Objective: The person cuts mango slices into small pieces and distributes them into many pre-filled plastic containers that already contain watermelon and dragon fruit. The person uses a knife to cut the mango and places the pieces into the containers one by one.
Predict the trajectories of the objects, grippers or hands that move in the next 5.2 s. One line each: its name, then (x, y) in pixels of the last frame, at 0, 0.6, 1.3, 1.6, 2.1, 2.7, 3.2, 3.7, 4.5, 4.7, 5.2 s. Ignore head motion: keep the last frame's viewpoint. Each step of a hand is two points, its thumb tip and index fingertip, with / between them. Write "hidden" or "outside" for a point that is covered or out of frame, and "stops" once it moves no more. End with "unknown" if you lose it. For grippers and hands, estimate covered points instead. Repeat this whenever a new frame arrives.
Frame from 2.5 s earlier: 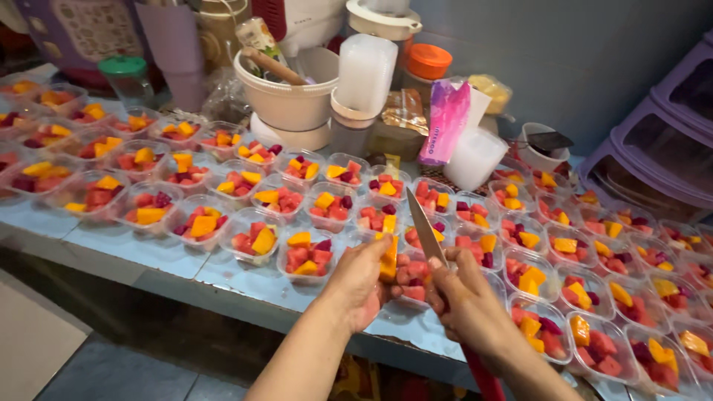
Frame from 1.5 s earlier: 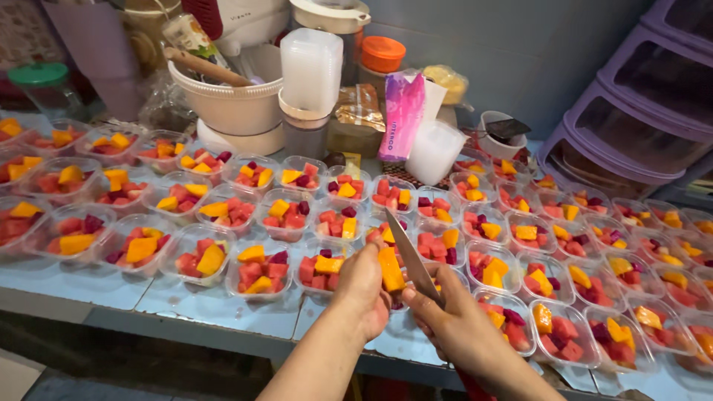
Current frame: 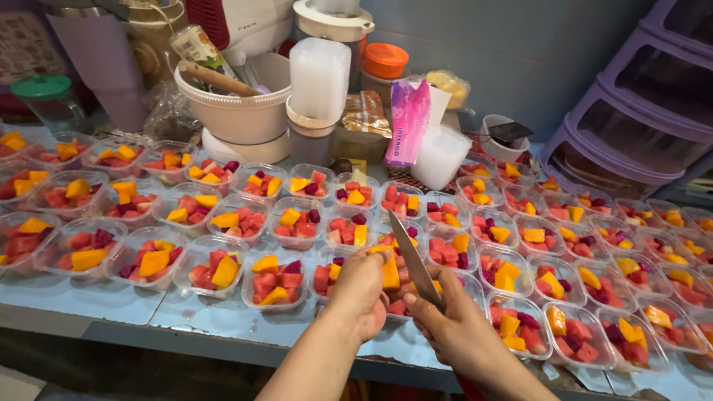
red-handled knife: (438, 306) (502, 321) (665, 352) (640, 361) (664, 352) (662, 324) (702, 302) outside outside outside outside
mango slice: (388, 267) (439, 265) (504, 262) (514, 278) (545, 275) (567, 262) (543, 247) (527, 246) (618, 253) (643, 251) (664, 268)
left hand: (383, 249)/(395, 245) (444, 260)/(448, 253) (514, 256)/(514, 252) (527, 273)/(526, 267) (556, 271)/(556, 265) (576, 249)/(576, 253) (547, 242)/(553, 241) (534, 241)/(531, 235) (628, 254)/(627, 247) (654, 253)/(652, 250) (686, 267)/(686, 267)
right hand: (406, 296)/(411, 290) (469, 302)/(476, 302) (628, 336)/(618, 323) (609, 354)/(592, 337) (634, 345)/(617, 327) (626, 307)/(625, 309) (667, 281)/(661, 280) (686, 246)/(673, 247) (697, 244)/(672, 254) outside/(670, 247) outside/(674, 265)

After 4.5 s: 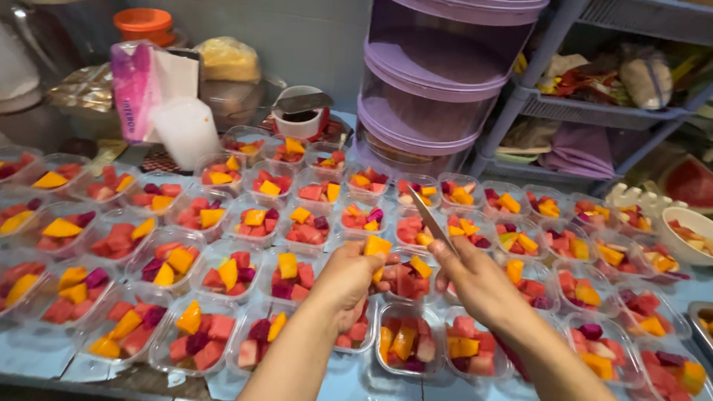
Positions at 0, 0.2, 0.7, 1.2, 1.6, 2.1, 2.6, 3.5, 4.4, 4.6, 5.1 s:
red-handled knife: (465, 273) (450, 288) (451, 300) (462, 304) (555, 279) (551, 278) (480, 300) (409, 270) (369, 255) (365, 253) (366, 155)
mango slice: (378, 255) (397, 254) (405, 274) (405, 270) (410, 271) (407, 269) (414, 265) (366, 246) (344, 243) (340, 241) (311, 208)
left hand: (384, 256)/(392, 249) (403, 257)/(410, 254) (422, 275)/(432, 275) (409, 270)/(420, 270) (414, 271)/(424, 270) (410, 269)/(419, 269) (421, 263)/(431, 268) (375, 243)/(386, 246) (349, 238)/(359, 248) (347, 233)/(354, 244) (323, 198)/(325, 198)
right hand: (438, 248)/(432, 258) (436, 255)/(417, 251) (443, 283)/(426, 271) (457, 283)/(440, 272) (511, 276)/(534, 268) (513, 280)/(531, 265) (469, 259)/(455, 281) (395, 251)/(385, 244) (353, 245)/(362, 236) (346, 246)/(359, 230) (346, 142)/(354, 136)

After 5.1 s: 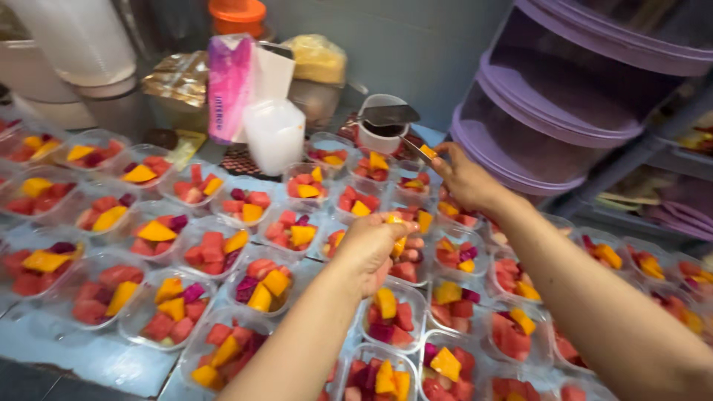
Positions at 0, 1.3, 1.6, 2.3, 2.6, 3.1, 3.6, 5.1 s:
red-handled knife: (451, 178) (522, 272) (564, 330) (596, 365) (583, 364) (573, 379) outside outside
mango slice: (397, 235) (441, 266) (482, 286) (507, 306) (498, 299) (502, 319) (569, 364) outside
small mango chunk: (428, 151) (418, 184) (418, 184) (418, 184) (418, 184) (418, 184) (418, 184) hidden
left hand: (412, 226)/(413, 225) (448, 266)/(448, 252) (491, 291)/(496, 279) (510, 315)/(516, 294) (490, 306)/(501, 279) (512, 317)/(528, 309) (583, 361)/(593, 358) outside/(703, 395)
right hand: (433, 163)/(437, 155) (494, 246)/(489, 262) (537, 297)/(520, 300) (586, 314)/(561, 337) (572, 315)/(539, 325) (566, 345)/(524, 319) (630, 400)/(590, 370) outside

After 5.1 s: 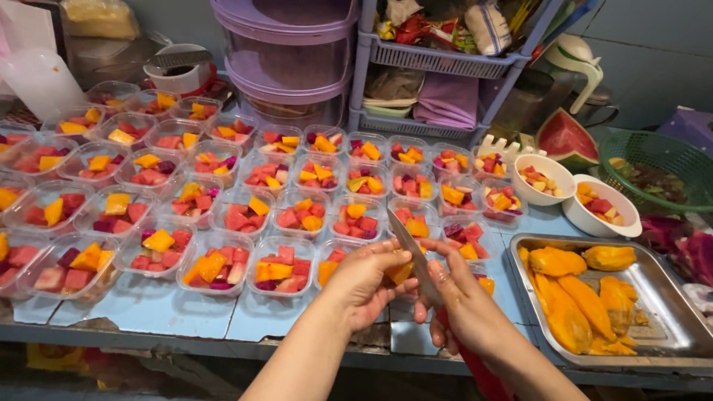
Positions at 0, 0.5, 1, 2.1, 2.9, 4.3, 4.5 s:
red-handled knife: (441, 310) (454, 267) (449, 248) (436, 187) (416, 234) (436, 246) (393, 208)
mango slice: (402, 267) (403, 263) (394, 253) (363, 214) (374, 248) (364, 251) (317, 238)
mango cube: hidden (417, 251) (413, 237) (406, 182) hidden hidden hidden
left hand: (406, 252)/(414, 246) (408, 249)/(412, 246) (399, 235)/(412, 229) (361, 214)/(368, 203) (349, 211)/(385, 218) (363, 242)/(369, 238) (317, 230)/(320, 221)
right hand: (433, 261)/(422, 248) (413, 260)/(414, 246) (416, 236)/(418, 238) (415, 177)/(407, 174) (384, 232)/(376, 227) (404, 222)/(399, 228) (356, 214)/(357, 205)

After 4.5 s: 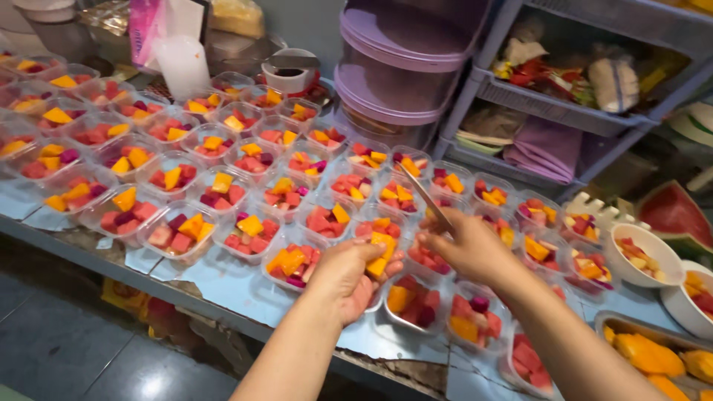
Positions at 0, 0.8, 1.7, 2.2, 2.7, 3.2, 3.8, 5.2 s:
red-handled knife: (462, 243) (413, 224) (419, 218) (353, 149) (309, 81) (352, 203) (404, 274) (414, 258)
mango slice: (380, 254) (345, 219) (329, 208) (278, 197) (243, 175) (319, 178) (371, 259) (378, 235)
mango cube: hidden (384, 222) (394, 222) (327, 156) hidden hidden hidden hidden
left hand: (382, 246)/(385, 238) (346, 208)/(350, 204) (330, 198)/(337, 195) (276, 185)/(281, 184) (240, 163)/(248, 162) (319, 172)/(325, 168) (381, 244)/(387, 241) (388, 219)/(390, 217)
right hand: (424, 240)/(425, 231) (385, 227)/(395, 220) (388, 229)/(396, 217) (329, 160)/(333, 155) (283, 74)/(284, 79) (342, 156)/(341, 192) (395, 253)/(386, 247) (406, 210)/(392, 235)

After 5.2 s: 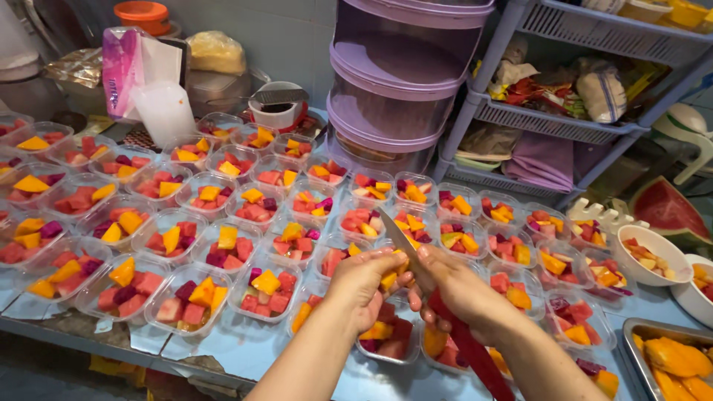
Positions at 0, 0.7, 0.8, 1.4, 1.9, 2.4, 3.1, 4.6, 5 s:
red-handled knife: (437, 299) (500, 301) (504, 305) (439, 300) (473, 337) (539, 350) (372, 296) (254, 258) (261, 266)
mango slice: (391, 273) (385, 256) (387, 259) hidden hidden hidden hidden hidden hidden
small mango cube: hidden hidden hidden (399, 275) (441, 305) (508, 310) (339, 269) (230, 230) (239, 238)
left hand: (400, 256)/(401, 252) (386, 252)/(385, 243) (388, 250)/(387, 245) (382, 241)/(400, 248) (425, 282)/(434, 284) (422, 291)/(421, 284) (273, 260)/(269, 248) (153, 227)/(159, 226) (131, 221)/(135, 223)
right hand: (422, 248)/(409, 274) (497, 250)/(473, 273) (494, 253)/(477, 272) (399, 282)/(405, 279) (446, 311)/(443, 321) (509, 312)/(517, 334) (340, 277)/(350, 288) (228, 235)/(237, 251) (239, 242)/(247, 254)

